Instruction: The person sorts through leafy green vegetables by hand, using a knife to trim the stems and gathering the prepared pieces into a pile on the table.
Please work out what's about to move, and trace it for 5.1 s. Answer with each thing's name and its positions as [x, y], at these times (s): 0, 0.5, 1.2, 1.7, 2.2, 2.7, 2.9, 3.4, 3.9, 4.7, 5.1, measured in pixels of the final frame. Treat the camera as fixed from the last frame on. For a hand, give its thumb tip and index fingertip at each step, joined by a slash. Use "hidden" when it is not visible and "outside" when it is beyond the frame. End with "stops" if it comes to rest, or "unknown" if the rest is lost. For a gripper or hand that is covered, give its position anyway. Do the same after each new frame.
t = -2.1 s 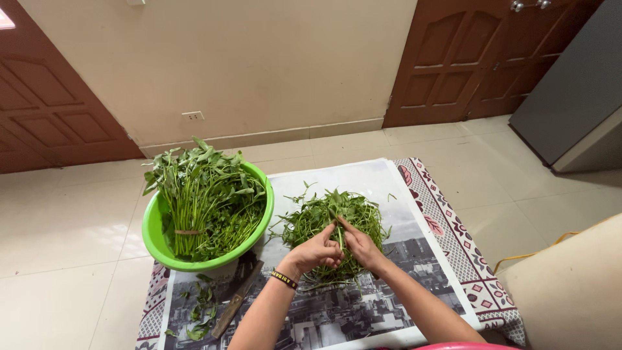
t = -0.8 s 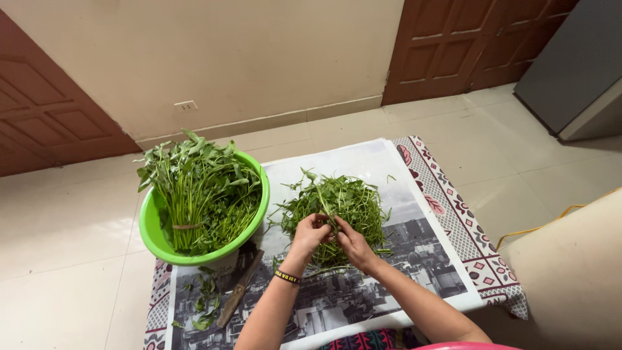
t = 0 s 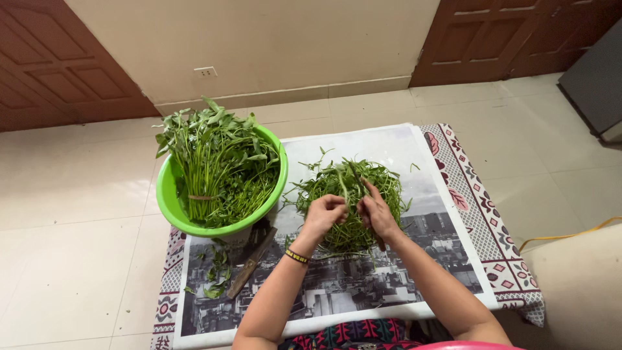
dark-bladed knife: [370, 208] [351, 228] [368, 218] [394, 214] [373, 205] [353, 213] [364, 207] [365, 218] [354, 215] [365, 212] [371, 198]
leafy green stem: [344, 190] [333, 199] [354, 196] hidden hidden hidden hidden hidden hidden hidden hidden
leafy green stem: hidden hidden hidden hidden hidden [328, 191] [345, 198] [347, 189] [347, 191] [353, 198] hidden
left hand: [350, 208]/[352, 202] [332, 206]/[329, 198] [352, 232]/[345, 184] [259, 179]/[261, 182] [242, 185]/[238, 184] [325, 194]/[326, 194] [342, 205]/[345, 206] [342, 191]/[341, 192] [341, 190]/[342, 193] [349, 219]/[351, 190] [321, 195]/[323, 182]
right hand: [366, 198]/[362, 182] [344, 220]/[338, 202] [360, 208]/[357, 188] [377, 207]/[384, 182] [372, 197]/[366, 182] [352, 198]/[353, 223] [367, 192]/[363, 212] [364, 212]/[353, 196] [358, 224]/[351, 198] [359, 204]/[353, 186] [368, 189]/[362, 183]

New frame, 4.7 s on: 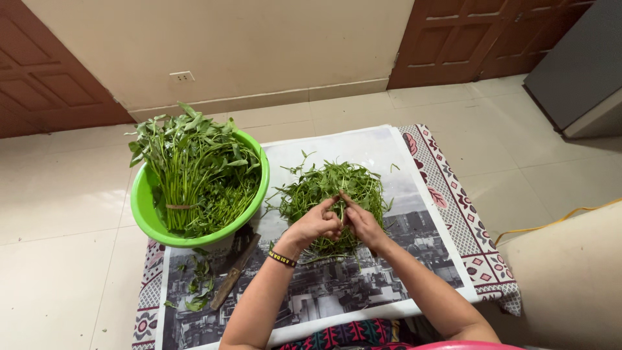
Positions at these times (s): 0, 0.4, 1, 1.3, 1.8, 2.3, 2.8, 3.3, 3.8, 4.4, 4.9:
dark-bladed knife: [354, 219] [360, 204] [362, 204] [359, 209] [359, 217] [337, 223] [341, 221] [340, 217] [347, 202] [337, 226] [342, 220]
leafy green stem: hidden hidden hidden [274, 183] [342, 187] [332, 201] [333, 201] [329, 204] [341, 207] [324, 197] [333, 212]
left hand: [338, 225]/[340, 197] [310, 203]/[312, 190] [228, 191]/[222, 190] [278, 193]/[280, 196] [332, 202]/[333, 203] [327, 197]/[329, 198] [330, 209]/[336, 205] [332, 225]/[333, 207] [338, 231]/[340, 198] [328, 209]/[331, 209] [335, 228]/[327, 202]
right hand: [348, 211]/[341, 192] [357, 196]/[351, 190] [361, 197]/[360, 182] [359, 198]/[349, 189] [359, 207]/[344, 204] [342, 231]/[335, 206] [346, 230]/[340, 205] [343, 219]/[337, 198] [345, 197]/[340, 203] [341, 234]/[336, 209] [341, 212]/[333, 197]

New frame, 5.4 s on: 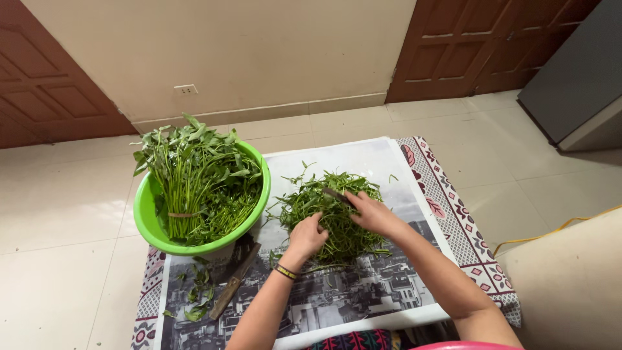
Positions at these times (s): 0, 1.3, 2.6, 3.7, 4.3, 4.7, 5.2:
dark-bladed knife: [350, 203] [343, 230] [352, 195] [345, 224] [356, 223] [356, 207] [371, 208]
leafy green stem: [323, 226] [337, 214] [343, 210] [335, 193] [343, 213] [342, 211] hidden
left hand: [326, 233]/[322, 208] [336, 224]/[340, 221] [341, 215]/[343, 216] [335, 215]/[341, 211] [338, 235]/[340, 205] [337, 229]/[337, 194] [214, 212]/[213, 214]
right hand: [351, 217]/[348, 191] [349, 238]/[343, 213] [340, 202]/[340, 182] [346, 231]/[341, 207] [349, 216]/[344, 199] [350, 197]/[345, 192] [371, 197]/[364, 195]

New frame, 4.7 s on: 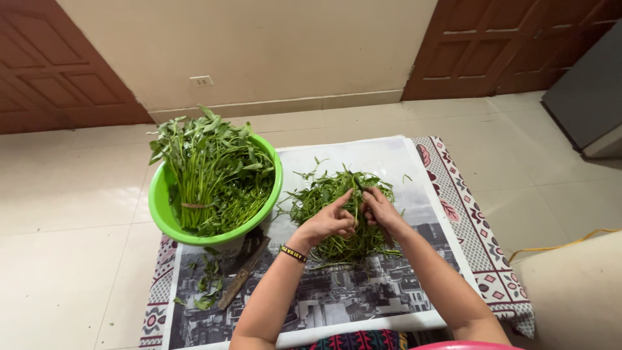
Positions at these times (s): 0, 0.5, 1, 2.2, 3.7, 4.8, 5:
dark-bladed knife: [370, 204] [386, 206] [380, 217] [354, 220] [358, 227] [378, 210] [381, 210]
leafy green stem: hidden hidden [265, 189] [348, 206] [347, 214] hidden hidden
left hand: [351, 225]/[352, 190] [228, 202]/[227, 204] [272, 201]/[273, 202] [346, 214]/[351, 210] [345, 219]/[343, 204] [264, 197]/[253, 195] [250, 189]/[248, 185]
right hand: [365, 193]/[360, 188] [386, 194]/[379, 192] [378, 202]/[370, 201] [360, 229]/[355, 204] [353, 216]/[348, 199] [376, 198]/[371, 194] [379, 198]/[374, 193]

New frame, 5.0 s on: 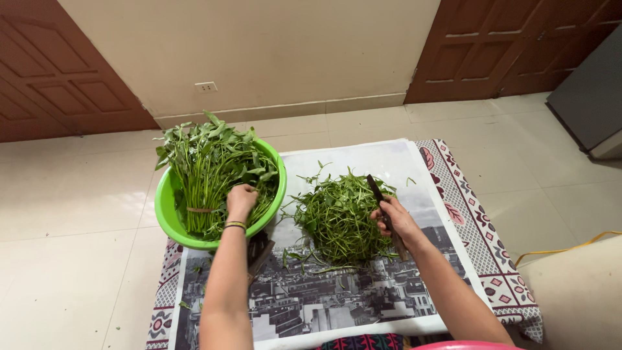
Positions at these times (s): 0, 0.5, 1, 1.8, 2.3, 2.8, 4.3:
dark-bladed knife: [386, 215] [375, 214] [388, 207] [362, 224] [358, 224] [358, 218] [373, 218]
leafy green stem: [255, 187] [311, 180] [356, 184] [354, 206] [352, 209] [353, 219] hidden
left hand: [255, 194]/[253, 190] [305, 184]/[311, 180] [361, 194]/[355, 183] [349, 203]/[350, 204] [347, 215]/[351, 214] [352, 219]/[353, 208] [278, 202]/[278, 201]
right hand: [383, 203]/[378, 198] [371, 205]/[366, 193] [376, 204]/[385, 190] [366, 232]/[360, 209] [363, 231]/[358, 207] [364, 223]/[357, 201] [373, 205]/[364, 204]

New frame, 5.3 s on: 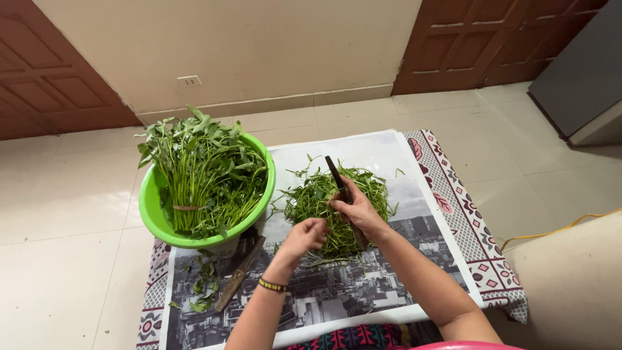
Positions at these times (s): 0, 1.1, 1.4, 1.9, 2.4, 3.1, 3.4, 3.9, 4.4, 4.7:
dark-bladed knife: [346, 198] [346, 207] [347, 209] [341, 208] [335, 213] [365, 203] [358, 203] [370, 228] [350, 223] [348, 223]
leafy green stem: [330, 205] [336, 197] [339, 196] [334, 195] [327, 199] [359, 189] [352, 188] [344, 203] [342, 205] [337, 206]
left hand: [327, 227]/[325, 225] [325, 235]/[325, 233] [277, 263]/[282, 258] [220, 271]/[206, 261] [273, 238]/[277, 233] [296, 259]/[291, 261] [299, 241]/[304, 234] [336, 205]/[338, 207] [339, 202]/[342, 206] [336, 211]/[342, 209]
right hand: [333, 202]/[336, 177] [332, 203]/[337, 181] [335, 202]/[341, 181] [328, 203]/[333, 182] [324, 206]/[325, 189] [354, 194]/[358, 175] [348, 194]/[349, 176] [367, 203]/[356, 214] [356, 233]/[345, 207] [351, 231]/[343, 208]

